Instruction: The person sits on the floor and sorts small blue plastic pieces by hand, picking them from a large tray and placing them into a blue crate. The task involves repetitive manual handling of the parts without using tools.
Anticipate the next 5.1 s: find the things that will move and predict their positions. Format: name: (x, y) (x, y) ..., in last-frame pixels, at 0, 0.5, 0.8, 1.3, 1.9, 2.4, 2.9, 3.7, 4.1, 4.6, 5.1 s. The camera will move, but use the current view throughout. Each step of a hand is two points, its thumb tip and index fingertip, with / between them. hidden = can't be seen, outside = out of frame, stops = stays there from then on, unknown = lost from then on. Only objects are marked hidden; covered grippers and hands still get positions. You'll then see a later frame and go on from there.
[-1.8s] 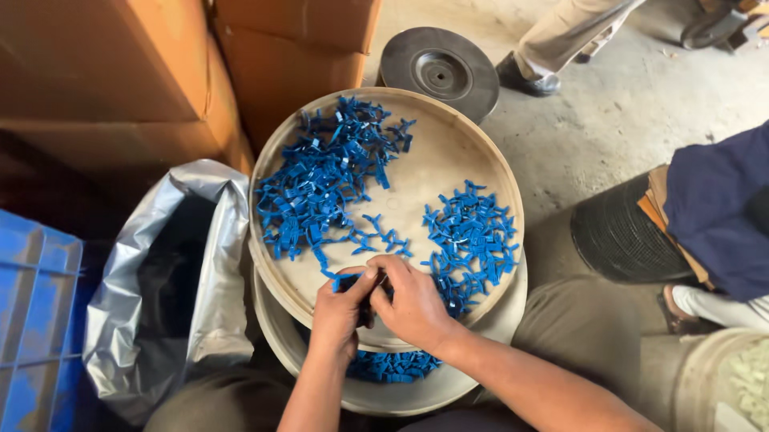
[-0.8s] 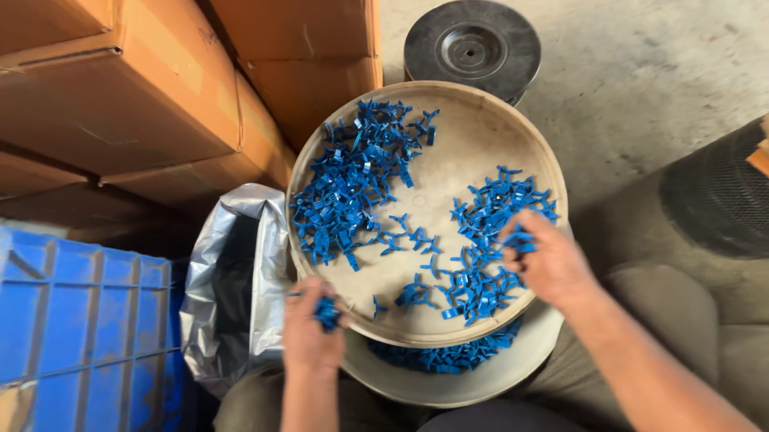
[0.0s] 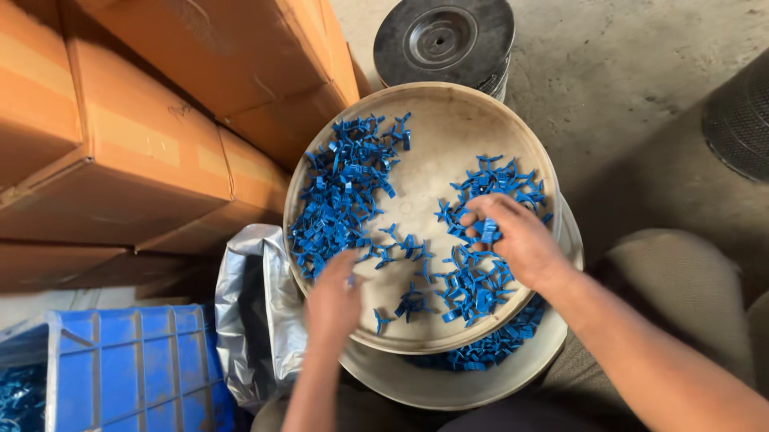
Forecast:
handful of blue plastic pieces: hidden hidden hidden hidden (418, 293) (321, 304) (300, 309) stops
left hand: (350, 280)/(348, 258) (398, 262)/(406, 244) (399, 276)/(412, 256) (390, 264)/(391, 255) (425, 281)/(426, 281) (309, 293)/(301, 288) (304, 296)/(303, 291) (311, 291)/(314, 289) (310, 288)/(314, 287) (307, 291)/(310, 290) (305, 290)/(308, 289)
right hand: (490, 203)/(476, 210) (462, 226)/(458, 217) (456, 231)/(455, 221) (436, 262)/(434, 245) (437, 296)/(443, 292) (462, 249)/(465, 240) (441, 315)/(427, 290) (444, 207)/(428, 187) (364, 298)/(352, 271) (395, 293)/(380, 270) (389, 318)/(381, 307)

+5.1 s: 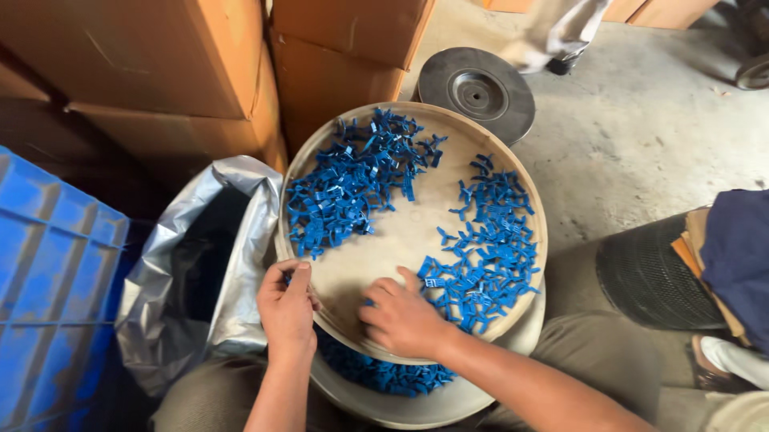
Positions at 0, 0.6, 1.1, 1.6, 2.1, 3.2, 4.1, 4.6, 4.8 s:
handful of blue plastic pieces: (288, 277) (284, 284) (286, 275) hidden hidden (374, 345) (382, 330) (382, 349) (386, 346)
left hand: (305, 265)/(306, 266) (301, 265)/(302, 272) (305, 259)/(305, 263) (343, 281)/(342, 284) (359, 314)/(358, 319) (376, 318)/(378, 333) (394, 319)/(393, 321) (391, 327)/(390, 315) (392, 321)/(391, 318)
right hand: (375, 327)/(370, 313) (396, 257)/(388, 227) (378, 303)/(366, 291) (445, 310)/(440, 298) (428, 346)/(425, 332) (437, 304)/(446, 298) (423, 339)/(430, 331) (412, 282)/(406, 272) (415, 331)/(412, 320)

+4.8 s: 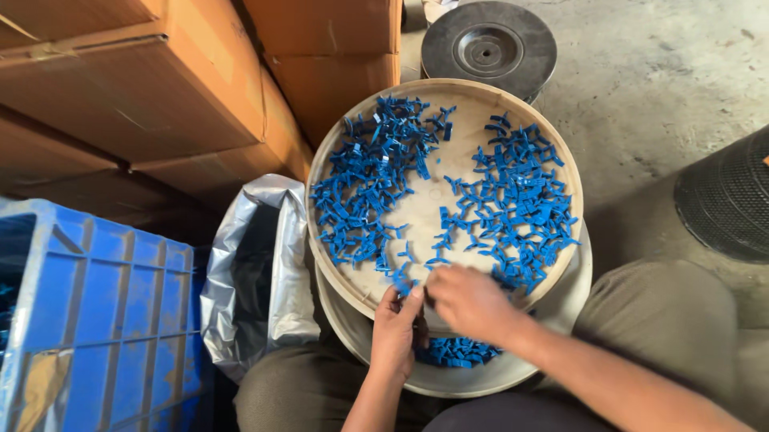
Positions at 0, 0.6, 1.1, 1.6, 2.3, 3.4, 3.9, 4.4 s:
handful of blue plastic pieces: (412, 318) (423, 308) (389, 310) (354, 312) (388, 303) (374, 294) (417, 297) (385, 303)
left hand: (415, 295)/(416, 292) (439, 312)/(441, 319) (417, 295)/(417, 307) (347, 287)/(344, 290) (408, 289)/(407, 292) (391, 280)/(388, 285) (413, 284)/(419, 305) (374, 276)/(386, 289)
right hand: (436, 301)/(432, 291) (436, 287)/(426, 292) (472, 263)/(476, 268) (403, 309)/(393, 299) (448, 294)/(437, 277) (408, 273)/(402, 262) (426, 293)/(419, 283) (447, 268)/(442, 263)

